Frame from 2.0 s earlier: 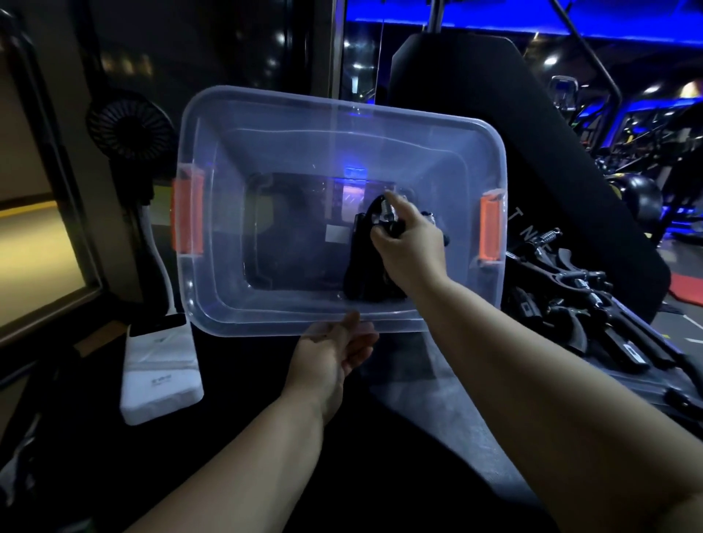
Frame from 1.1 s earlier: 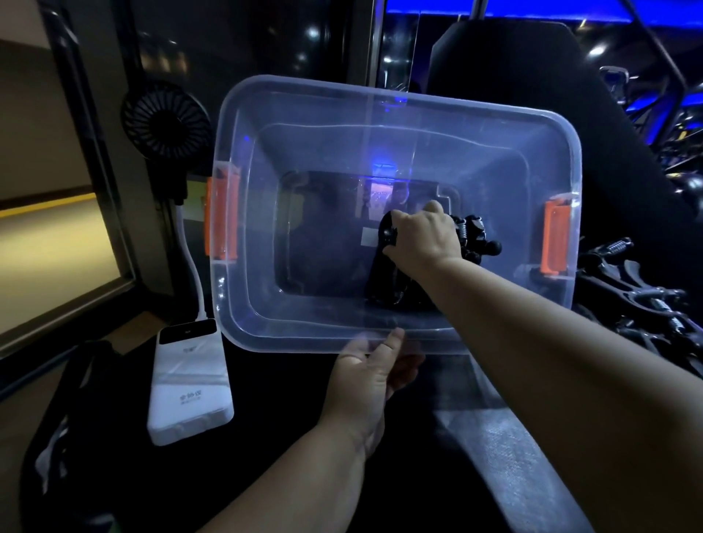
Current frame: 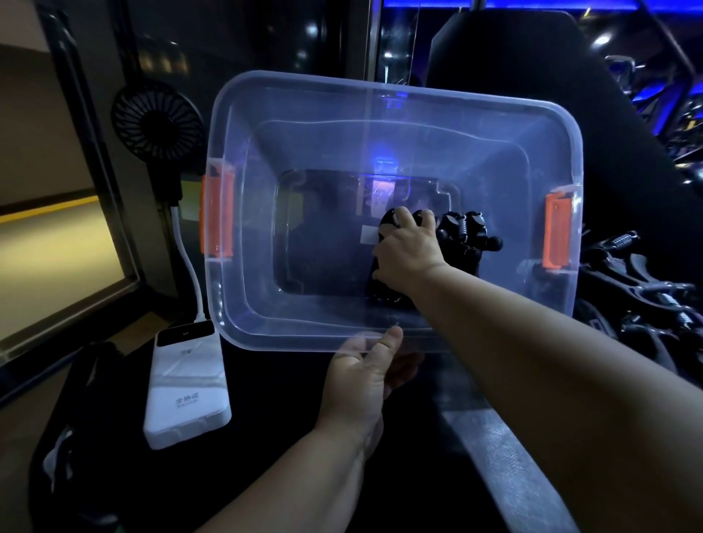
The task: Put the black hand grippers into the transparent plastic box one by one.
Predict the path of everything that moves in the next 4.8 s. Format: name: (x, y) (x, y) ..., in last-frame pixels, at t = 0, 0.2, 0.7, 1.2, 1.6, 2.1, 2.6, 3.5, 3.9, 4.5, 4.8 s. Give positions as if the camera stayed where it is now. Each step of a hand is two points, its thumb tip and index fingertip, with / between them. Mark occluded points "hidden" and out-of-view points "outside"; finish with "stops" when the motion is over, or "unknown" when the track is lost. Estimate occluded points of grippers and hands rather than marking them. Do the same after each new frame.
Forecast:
black hand gripper: outside outside outside outside outside outside outside (649, 421) (571, 407) (515, 405) (512, 403)
right hand: (375, 263)/(379, 251) (368, 271)/(376, 251) (390, 269)/(400, 245) (531, 297)/(532, 280) (577, 337)/(600, 312) (651, 381)/(672, 363) outside (653, 451)/(645, 439) (572, 432)/(578, 431) (530, 464)/(540, 427) (531, 451)/(599, 422)

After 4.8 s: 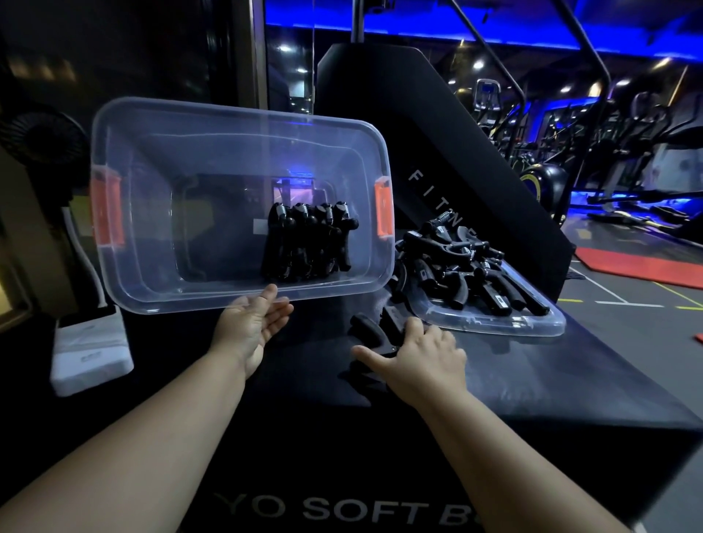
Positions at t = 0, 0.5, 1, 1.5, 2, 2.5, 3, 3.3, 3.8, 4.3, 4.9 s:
black hand gripper: (379, 341) (383, 341) (394, 301) (378, 299) (378, 296) (370, 295) (374, 287) (361, 248) (294, 232) (266, 242) (262, 241)
right hand: (355, 345)/(410, 329) (379, 366)/(399, 322) (385, 306)/(403, 261) (369, 259)/(377, 240) (346, 278)/(366, 233) (359, 290)/(371, 234) (366, 280)/(372, 278) (355, 237)/(374, 207) (277, 220)/(294, 205) (254, 229)/(266, 216) (248, 232)/(266, 211)

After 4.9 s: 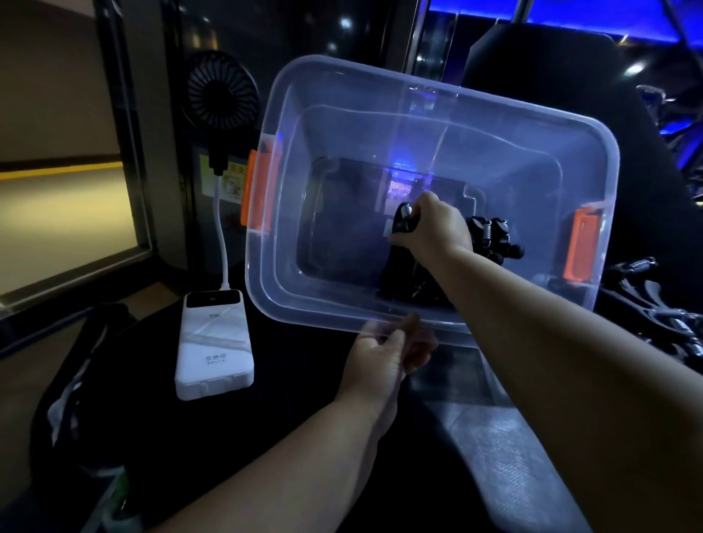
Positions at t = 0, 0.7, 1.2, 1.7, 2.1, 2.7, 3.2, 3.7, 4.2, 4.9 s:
left hand: (415, 316)/(413, 322) (415, 314)/(412, 325) (413, 314)/(411, 324) (413, 315)/(412, 322) (413, 313)/(407, 322) (409, 315)/(408, 323) (413, 311)/(413, 324) (420, 311)/(428, 330) stops
right hand: (390, 237)/(415, 217) (390, 239)/(410, 214) (371, 259)/(384, 248) (373, 260)/(385, 246) (377, 260)/(387, 242) (385, 253)/(385, 244) (379, 249)/(387, 226) (518, 284)/(514, 279) (616, 316)/(618, 311) (595, 347)/(606, 328)

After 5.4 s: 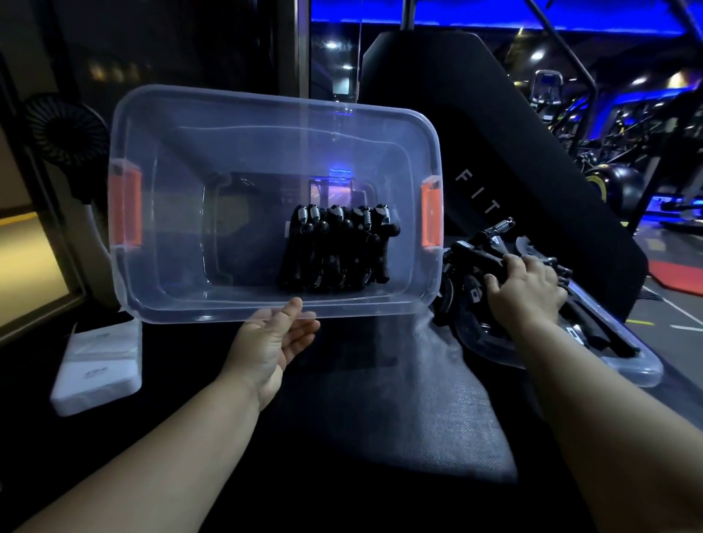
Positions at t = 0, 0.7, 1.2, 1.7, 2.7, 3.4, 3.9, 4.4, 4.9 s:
black hand gripper: (492, 264) (491, 274) (491, 278) (485, 281) (468, 257) (400, 275) (397, 279) (401, 286) (393, 283)
right hand: (490, 274)/(509, 257) (493, 287)/(513, 278) (476, 284)/(506, 280) (470, 293)/(500, 291) (448, 266)/(466, 254) (402, 303)/(410, 273) (403, 299)/(414, 278) (383, 300)/(424, 270) (378, 281)/(418, 281)

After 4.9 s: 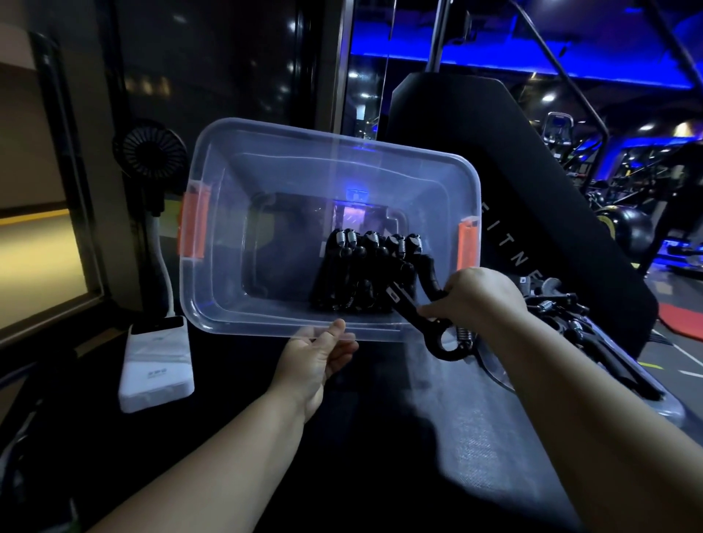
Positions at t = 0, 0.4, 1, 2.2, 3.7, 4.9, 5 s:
black hand gripper: (431, 310) (395, 275) (330, 271) (308, 268) (312, 268) stops
left hand: (342, 319)/(343, 328) (340, 318)/(342, 327) (336, 319)/(337, 325) (333, 321)/(331, 328) stops
right hand: (417, 307)/(454, 310) (390, 266)/(407, 282) (339, 277)/(344, 235) (307, 287)/(320, 271) (309, 290)/(300, 273) (314, 278)/(318, 252) (336, 273)/(345, 257)

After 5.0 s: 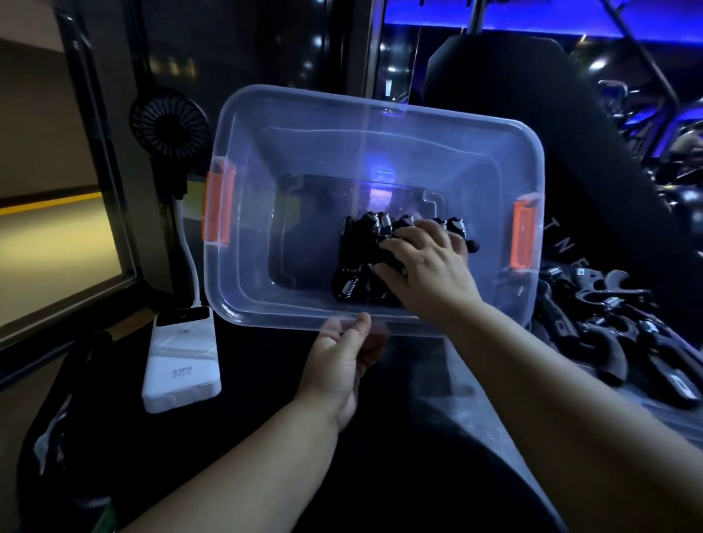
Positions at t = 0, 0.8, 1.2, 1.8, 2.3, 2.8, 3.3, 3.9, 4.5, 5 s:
black and gray hand gripper: hidden (551, 334) (547, 338) (557, 324) (551, 323) (548, 319) (567, 312) (563, 301) (491, 299) (432, 268)
right hand: (376, 264)/(384, 246) (546, 318)/(549, 304) (547, 316)/(555, 305) (570, 296)/(595, 282) (553, 298)/(580, 270) (570, 283)/(566, 295) (594, 305)/(568, 312) (556, 316)/(589, 260) (496, 265)/(532, 240) (419, 247)/(475, 221)

